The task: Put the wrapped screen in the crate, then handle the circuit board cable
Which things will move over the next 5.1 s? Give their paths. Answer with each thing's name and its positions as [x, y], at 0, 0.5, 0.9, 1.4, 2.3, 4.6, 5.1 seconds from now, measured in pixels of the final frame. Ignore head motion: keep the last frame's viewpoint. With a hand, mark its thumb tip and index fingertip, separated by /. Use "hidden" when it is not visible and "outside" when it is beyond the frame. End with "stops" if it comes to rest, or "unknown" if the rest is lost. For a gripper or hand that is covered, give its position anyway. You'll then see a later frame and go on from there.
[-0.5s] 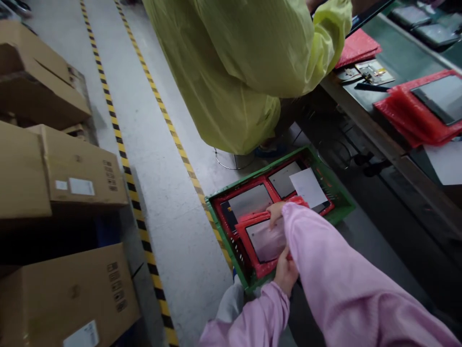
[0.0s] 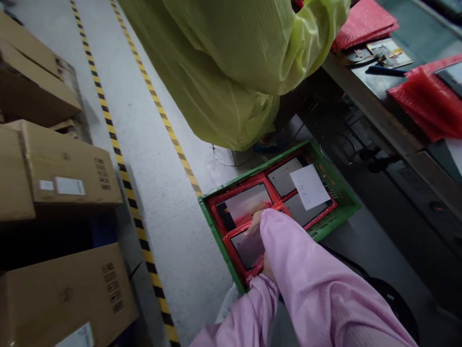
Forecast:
stack of screens in red bubble wrap: [248, 248] [250, 245] [258, 248] [264, 240] [264, 248] stops
small white paper note: [310, 186] [310, 186] [310, 186] [310, 186] [309, 185] [267, 229] [265, 231]
right hand: [241, 225]/[253, 225] [244, 234]/[255, 229] [246, 236]/[256, 223] [269, 254]/[284, 224] [294, 211]/[299, 203] unknown

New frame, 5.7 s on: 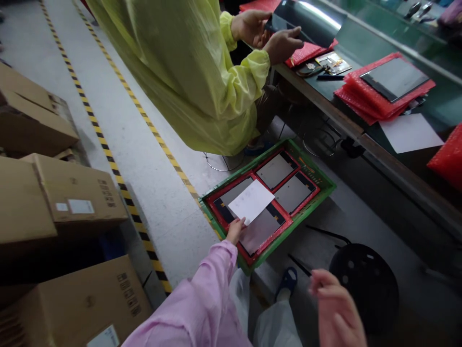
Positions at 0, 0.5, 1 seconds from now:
right hand: [333, 314]/[318, 297] [275, 320]/[271, 320] [277, 228]/[276, 221]

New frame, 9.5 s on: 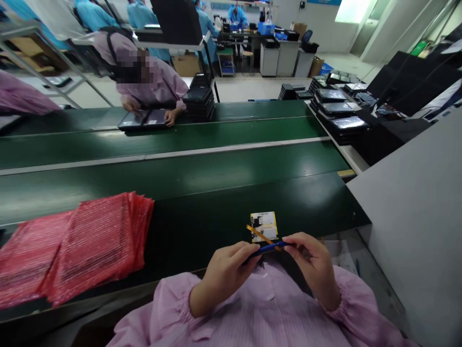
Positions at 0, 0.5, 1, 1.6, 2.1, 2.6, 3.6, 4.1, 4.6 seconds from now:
blue pen: [266, 249] [268, 260] [270, 271] [282, 266] hidden hidden hidden hidden hidden
orange flex cable: [263, 236] [263, 236] [263, 236] [263, 236] [263, 236] [263, 236] [239, 229] [238, 225] hidden
orange flex cable: [329, 262] [329, 262] [329, 262] [329, 262] [329, 262] [329, 262] [329, 262] [329, 262] [329, 252]
left hand: [258, 256]/[260, 250] [261, 265]/[262, 263] [263, 274]/[263, 273] [280, 272]/[281, 264] [256, 255]/[253, 241] [251, 223]/[246, 224] [237, 229]/[234, 233] [236, 232]/[230, 233] unknown
right hand: [287, 246]/[282, 243] [283, 265]/[276, 261] [281, 278]/[279, 279] [285, 268]/[285, 276] [306, 312]/[304, 314] [293, 290]/[295, 291] [254, 220]/[254, 215] [254, 218]/[255, 213] [330, 258]/[333, 257]

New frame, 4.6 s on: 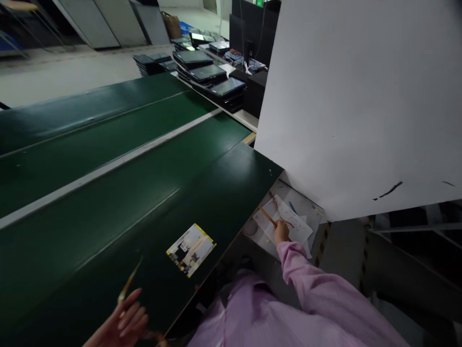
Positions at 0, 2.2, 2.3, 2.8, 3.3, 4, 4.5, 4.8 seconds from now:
orange flex cable: hidden [224, 255] [224, 255] [221, 258] [218, 267] [209, 281] outside outside
orange flex cable: [270, 218] hidden hidden hidden hidden hidden outside hidden
white printed form sheet: [284, 224] [284, 224] [284, 224] [284, 224] [285, 225] [288, 230] [213, 330] outside
light blue ballpoint pen: [293, 207] [293, 207] [293, 207] [293, 204] [298, 209] [308, 219] [240, 239] [183, 292]
right hand: [270, 226]/[272, 223] [300, 205]/[301, 204] [298, 205]/[300, 203] [291, 204]/[292, 202] unknown

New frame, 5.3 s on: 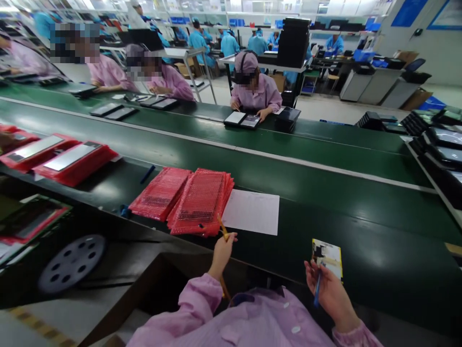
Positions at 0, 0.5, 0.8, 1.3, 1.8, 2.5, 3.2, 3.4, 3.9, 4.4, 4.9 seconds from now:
orange flex cable: [225, 236] [261, 245] [266, 250] [237, 252] [254, 278] [261, 265] [272, 271] [268, 269] [268, 263] [290, 259] [280, 273]
orange flex cable: [224, 287] hidden hidden hidden [266, 271] [266, 268] [278, 266] [277, 264] [282, 261] [297, 267] [297, 284]
white printed form sheet: [250, 212] [261, 217] [265, 223] stops
light blue ballpoint pen: [318, 287] [358, 292] [328, 277] [279, 231] [283, 234] stops
left hand: [236, 231]/[236, 234] [255, 247]/[258, 237] [258, 253]/[260, 244] [247, 254]/[251, 261] [261, 300]/[262, 298] [252, 276]/[259, 295] [250, 291]/[253, 298] [240, 289]/[242, 295] [239, 268]/[237, 268] [252, 255]/[257, 266] [286, 260]/[294, 261]
right hand: [316, 266]/[314, 263] [358, 281]/[355, 285] [324, 274]/[320, 269] [280, 242]/[276, 231] [253, 278]/[247, 277] [261, 269]/[258, 268] [280, 260]/[278, 261] [289, 255]/[288, 255] [296, 255]/[295, 256] [304, 266]/[302, 264] [307, 284]/[296, 283]

